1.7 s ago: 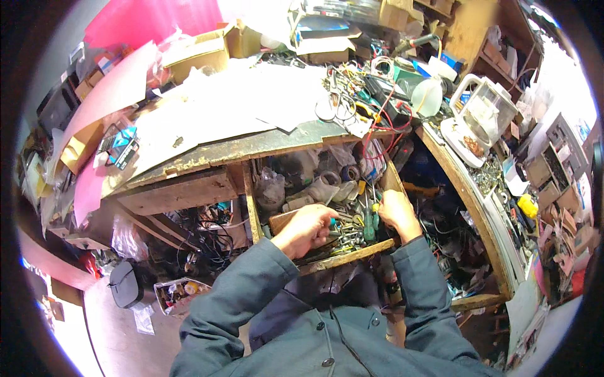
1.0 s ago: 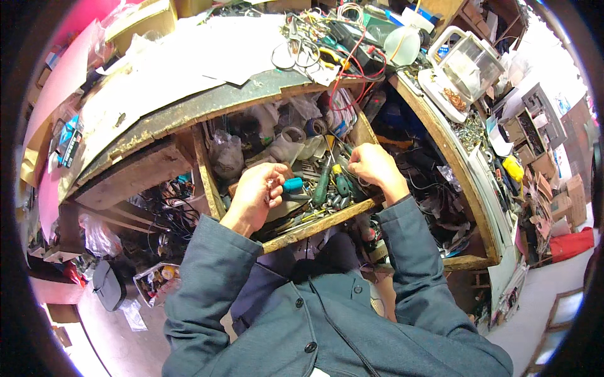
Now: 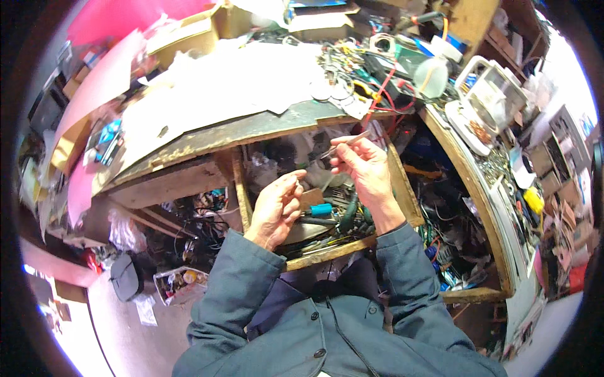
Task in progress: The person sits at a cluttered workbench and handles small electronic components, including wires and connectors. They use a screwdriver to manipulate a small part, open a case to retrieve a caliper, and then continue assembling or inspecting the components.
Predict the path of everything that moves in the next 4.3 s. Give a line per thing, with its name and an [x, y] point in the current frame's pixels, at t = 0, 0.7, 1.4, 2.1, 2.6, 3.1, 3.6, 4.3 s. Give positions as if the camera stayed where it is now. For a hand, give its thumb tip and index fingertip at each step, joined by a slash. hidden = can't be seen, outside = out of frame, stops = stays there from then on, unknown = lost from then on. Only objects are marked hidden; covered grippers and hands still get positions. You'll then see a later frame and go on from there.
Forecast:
metal tweezers: [343, 144] [314, 167] [313, 176] [312, 176] [312, 177] [313, 181] [309, 179] hidden
right hand: [341, 147]/[334, 141] [322, 170]/[317, 159] [316, 181]/[319, 178] [315, 182]/[319, 179] [314, 184]/[311, 177] [315, 186]/[308, 179] [310, 184]/[305, 177] [309, 180]/[303, 179]

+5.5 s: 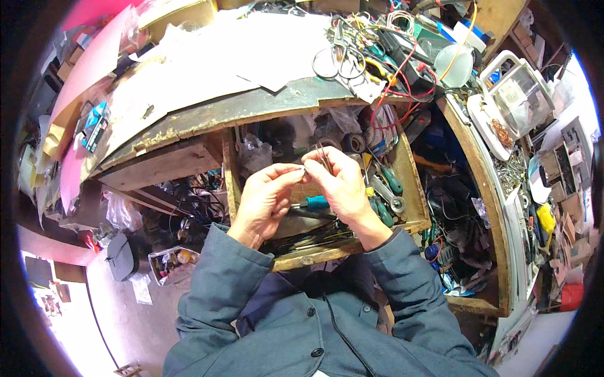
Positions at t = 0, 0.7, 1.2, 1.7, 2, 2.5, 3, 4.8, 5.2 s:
metal tweezers: [325, 158] [311, 160] [301, 172] [302, 173] [303, 174] [303, 175] hidden [325, 152] [330, 152]
small white connector: [305, 171] [294, 170] [292, 172] [292, 174] [294, 175] [294, 176] [293, 176] [317, 158] [311, 157]
left hand: [296, 174]/[298, 170] [283, 166]/[289, 170] [281, 165]/[292, 167] [284, 167]/[292, 174] [286, 165]/[292, 174] [288, 167]/[293, 175] [288, 167]/[292, 179] [290, 161]/[292, 161] [302, 80]/[299, 72]
right hand: [308, 160]/[306, 163] [318, 161]/[309, 165] [307, 177]/[310, 173] [307, 177]/[311, 173] [307, 178]/[311, 174] [306, 178]/[310, 173] [303, 180]/[305, 177] [319, 163]/[317, 163] [315, 160]/[315, 156]

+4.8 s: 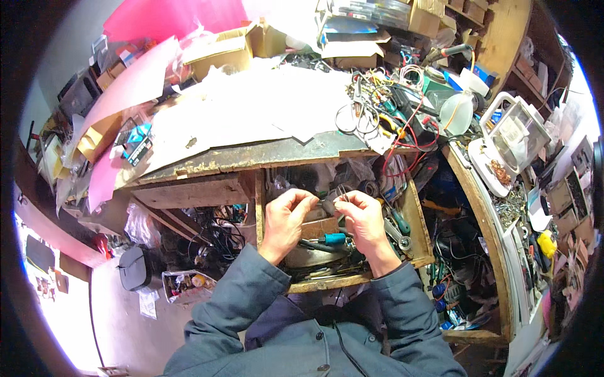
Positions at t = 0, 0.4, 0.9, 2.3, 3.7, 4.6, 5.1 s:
metal tweezers: [343, 195] [348, 195] hidden [336, 193] [332, 192] [332, 198] [335, 185]
small white connector: hidden hidden hidden [316, 202] [322, 190] [326, 198] [323, 199]
left hand: [314, 200]/[315, 201] [327, 133]/[326, 125] [318, 223]/[318, 219] [294, 171]/[317, 177] [316, 193]/[324, 192] [319, 198]/[325, 202] [319, 198]/[325, 203]
right hand: [338, 204]/[336, 204] [335, 201]/[335, 198] [328, 216]/[326, 213] [325, 194]/[321, 188] [335, 195]/[337, 192] [336, 200]/[337, 196] [342, 190]/[339, 194]

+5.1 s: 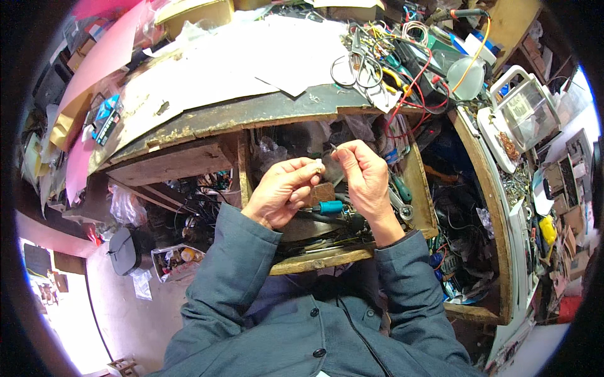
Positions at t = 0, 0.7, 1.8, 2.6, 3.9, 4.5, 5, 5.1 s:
metal tweezers: [333, 147] [326, 161] [324, 162] [340, 160] [334, 156] [339, 161] stops
small white connector: [319, 163] [316, 155] [317, 158] [324, 159] [326, 164] [326, 170] stops
left hand: [314, 162]/[321, 168] [306, 155]/[316, 160] [308, 158]/[314, 164] [320, 163]/[322, 161] [321, 170]/[316, 168] stops
right hand: [341, 153]/[338, 157] [329, 165]/[333, 162] [326, 165]/[331, 164] [327, 165]/[327, 161] [329, 168]/[329, 167] [330, 172]/[331, 174] stops

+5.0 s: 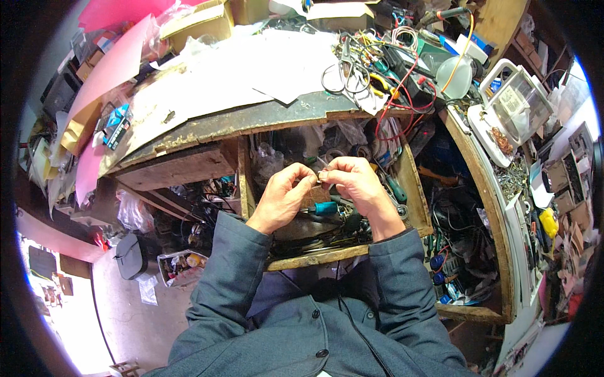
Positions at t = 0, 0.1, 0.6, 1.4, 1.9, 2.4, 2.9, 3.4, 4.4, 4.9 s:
metal tweezers: [326, 164] [327, 162] [325, 164] [322, 171] [329, 161] [334, 156] [339, 157] [341, 167] [338, 171] [337, 173]
small white connector: hidden hidden hidden hidden hidden hidden hidden hidden [280, 184] [316, 174]
left hand: [313, 178]/[314, 181] [312, 176]/[313, 179] [310, 176]/[313, 179] [303, 172]/[306, 180] [301, 174]/[303, 178] [309, 95]/[309, 90] [326, 180]/[314, 171] [221, 218]/[216, 217] [271, 141]/[295, 150] [301, 145]/[324, 152]
right hand: [323, 174]/[323, 178] [323, 172]/[323, 175] [318, 175]/[318, 174] [316, 178]/[313, 171] [318, 177]/[318, 176] [321, 168]/[321, 167] [322, 164]/[332, 171] [327, 172]/[328, 177] [329, 173]/[328, 167] [318, 179]/[314, 164]

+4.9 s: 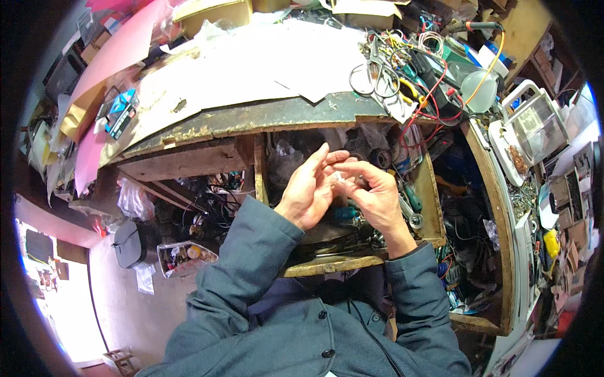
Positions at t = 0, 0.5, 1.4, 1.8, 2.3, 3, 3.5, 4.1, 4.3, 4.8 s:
metal tweezers: [360, 179] [369, 170] [375, 168] [374, 167] [350, 164] [349, 168] [350, 168] [364, 172] [369, 173] [364, 171]
small white connector: [337, 178] [347, 168] [345, 167] [344, 166] [341, 161] [343, 164] [345, 166] stops
left hand: [323, 146]/[346, 156] [340, 164]/[346, 170] [344, 174]/[339, 152] [343, 175]/[341, 155] [333, 163]/[341, 155] [336, 166]/[338, 162] [336, 168]/[342, 166] [337, 170]/[342, 168] [342, 171]/[345, 164] [341, 173]/[342, 164]
right hand: [339, 183]/[336, 167] [349, 175]/[345, 157] [352, 172]/[349, 160] [353, 171]/[350, 161] [351, 171]/[349, 166] stops

